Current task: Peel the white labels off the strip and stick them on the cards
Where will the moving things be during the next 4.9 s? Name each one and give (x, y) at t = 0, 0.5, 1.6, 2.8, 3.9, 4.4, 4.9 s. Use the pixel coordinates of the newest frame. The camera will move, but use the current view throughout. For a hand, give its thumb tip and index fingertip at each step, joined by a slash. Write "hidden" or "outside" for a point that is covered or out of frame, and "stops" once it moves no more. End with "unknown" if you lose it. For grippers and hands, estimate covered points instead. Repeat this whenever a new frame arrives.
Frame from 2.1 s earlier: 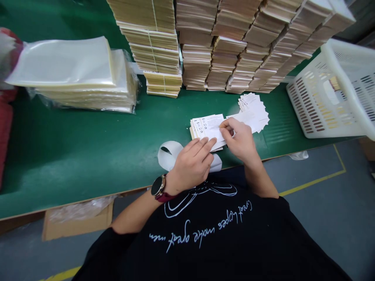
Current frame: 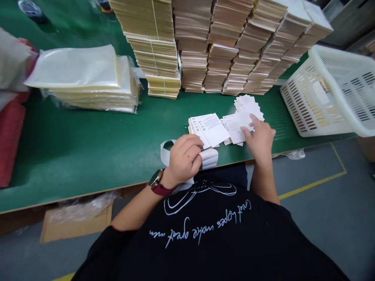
white label backing strip: (202, 158) (208, 160) (210, 167) (213, 159) stops
white printed card: (213, 130) (213, 130) (213, 130) (209, 127) (219, 124) (219, 126) (237, 123)
white label: hidden (218, 136) (218, 122) (215, 104) (243, 85) (243, 87) (267, 89)
white label: hidden hidden (214, 161) (217, 132) (221, 133) (221, 135) (238, 130)
left hand: (200, 153)/(202, 156) (204, 158)/(213, 149) (204, 160)/(214, 156) (207, 155)/(210, 154) stops
right hand: (243, 128)/(249, 116) (217, 158)/(214, 155) (216, 161)/(226, 133) (221, 124)/(224, 109) (225, 123)/(241, 96) (227, 124)/(239, 99) (245, 121)/(265, 99)

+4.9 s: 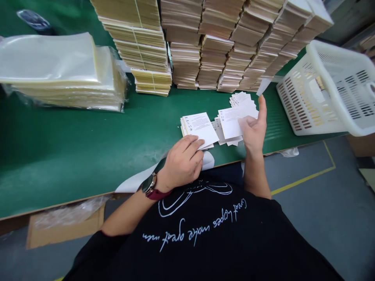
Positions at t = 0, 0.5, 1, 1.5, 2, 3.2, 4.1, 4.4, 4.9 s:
white label backing strip: (207, 161) (206, 162) (205, 162) (206, 162) (205, 161) (206, 163) (201, 162) (199, 158) (203, 165)
white printed card: (201, 129) (201, 129) (201, 129) (201, 129) (197, 128) (205, 126) (232, 123) stops
white label: (263, 87) (259, 90) (237, 101) (229, 123) (204, 135) (208, 134) hidden hidden hidden
white label: hidden hidden hidden hidden hidden hidden (204, 142) (230, 108) (211, 118)
left hand: (201, 159)/(203, 159) (198, 159)/(203, 157) (197, 162)/(205, 159) (200, 160)/(204, 158) (199, 160)/(201, 158) (196, 156)/(202, 158) (194, 154)/(200, 154) (190, 143)/(188, 157) (193, 153)/(202, 154)
right hand: (240, 121)/(261, 98) (240, 123)/(256, 103) (235, 125)/(237, 107) (236, 120)/(236, 120) (209, 129)/(210, 131) (216, 119)/(216, 127) (217, 154)/(216, 157) (209, 155)/(229, 125) (212, 153)/(217, 131)

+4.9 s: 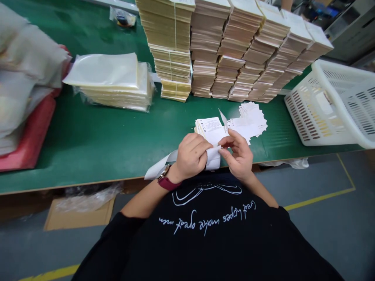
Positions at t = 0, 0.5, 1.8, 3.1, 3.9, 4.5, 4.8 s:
white printed card: (211, 130) (211, 130) (209, 129) (243, 124) (239, 121) hidden hidden
white printed card: hidden hidden hidden (215, 127) (212, 127) (240, 128) (237, 125)
white label: (223, 119) (271, 104) (212, 114) (250, 115) (215, 136) (242, 136) hidden
white label: (213, 153) (238, 133) (213, 137) (242, 131) hidden hidden hidden
left hand: (205, 148)/(213, 149) (206, 152)/(209, 153) (208, 153)/(211, 153) (208, 154)/(211, 154) (208, 154)/(212, 151) (206, 152)/(206, 157) (206, 152)/(210, 150)
right hand: (221, 150)/(227, 130) (246, 132)/(265, 120) (220, 129)/(214, 120) (247, 125)/(248, 120) (220, 129)/(221, 126) (239, 131)/(248, 115) (217, 153)/(216, 148)

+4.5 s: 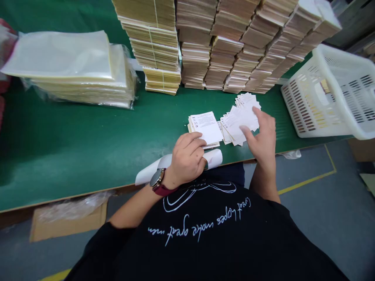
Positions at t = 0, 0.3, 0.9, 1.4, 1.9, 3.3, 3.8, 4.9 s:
white printed card: (207, 128) (207, 128) (207, 128) (207, 128) (207, 128) (206, 125) (230, 120) (236, 110)
white label: hidden (211, 151) (226, 112) (222, 120) (233, 95) (227, 89) (253, 86) (208, 134)
white label: hidden hidden (209, 149) (211, 147) (221, 128) (211, 135) (232, 128) hidden
left hand: (203, 153)/(202, 159) (203, 153)/(207, 151) (199, 147)/(192, 162) (205, 153)/(208, 154) (204, 153)/(205, 156) (205, 153)/(207, 153) (205, 153)/(207, 152) (204, 154)/(205, 154)
right hand: (238, 128)/(247, 110) (215, 154)/(213, 149) (214, 155)/(230, 125) (220, 151)/(231, 134) (229, 121)/(235, 99) (213, 126)/(227, 98) (237, 121)/(253, 98) (209, 126)/(213, 127)

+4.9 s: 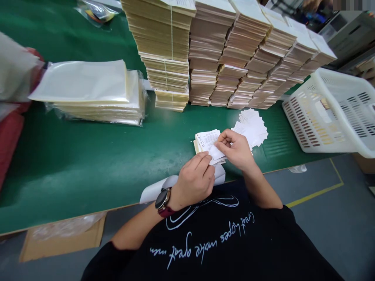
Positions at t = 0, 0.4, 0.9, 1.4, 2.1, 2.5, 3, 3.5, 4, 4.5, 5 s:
white label backing strip: (219, 174) (219, 174) (220, 174) (219, 175) (218, 175) (218, 173) (220, 176) (215, 188) (217, 186) (220, 183) (218, 183)
white printed card: (210, 144) (210, 145) (210, 144) (216, 146) (217, 147) (233, 142) (241, 142) stops
white label: (216, 152) (217, 152) (215, 155) (220, 152) (221, 154) (236, 150) hidden hidden hidden hidden hidden
white label: hidden hidden hidden hidden hidden hidden (219, 163) (216, 182) (240, 141) (226, 143) (231, 153)
left hand: (211, 173)/(212, 173) (211, 173)/(213, 173) (210, 173)/(213, 172) (211, 171)/(213, 168) (209, 172)/(213, 171) (208, 170)/(211, 172) (209, 168)/(215, 164) (208, 180)/(213, 182) (206, 171)/(197, 189) (213, 176)/(216, 178) (212, 173)/(207, 185)
right hand: (216, 144)/(220, 146) (215, 143)/(220, 145) (215, 143)/(218, 145) (227, 137)/(226, 139) (220, 143)/(229, 147) (239, 140)/(241, 145) (227, 169)/(224, 166) (220, 183)/(216, 173) (230, 185)/(252, 153) (223, 177)/(232, 147) (228, 172)/(238, 161)

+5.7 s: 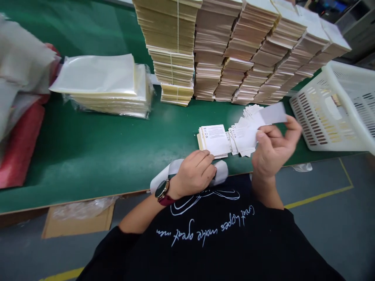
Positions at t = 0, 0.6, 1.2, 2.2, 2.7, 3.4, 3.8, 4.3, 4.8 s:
white printed card: (216, 140) (215, 139) (217, 136) (223, 135) (245, 132) (247, 130) hidden hidden hidden
white printed card: hidden hidden hidden (209, 137) (225, 136) (223, 136) (222, 136) (221, 138) (226, 135)
white label: (274, 113) (224, 124) (232, 107) (243, 108) (258, 104) (228, 143) (226, 143) (220, 146) (226, 143)
white label: (251, 137) (218, 144) (217, 144) (224, 142) (246, 138) hidden hidden hidden hidden
right hand: (254, 134)/(277, 121) (222, 137)/(229, 125) (218, 139)/(228, 117) (227, 132)/(249, 109) (241, 133)/(263, 110) (232, 135)/(232, 138) (229, 135)/(229, 138) (223, 136)/(224, 140) (230, 133)/(235, 138)

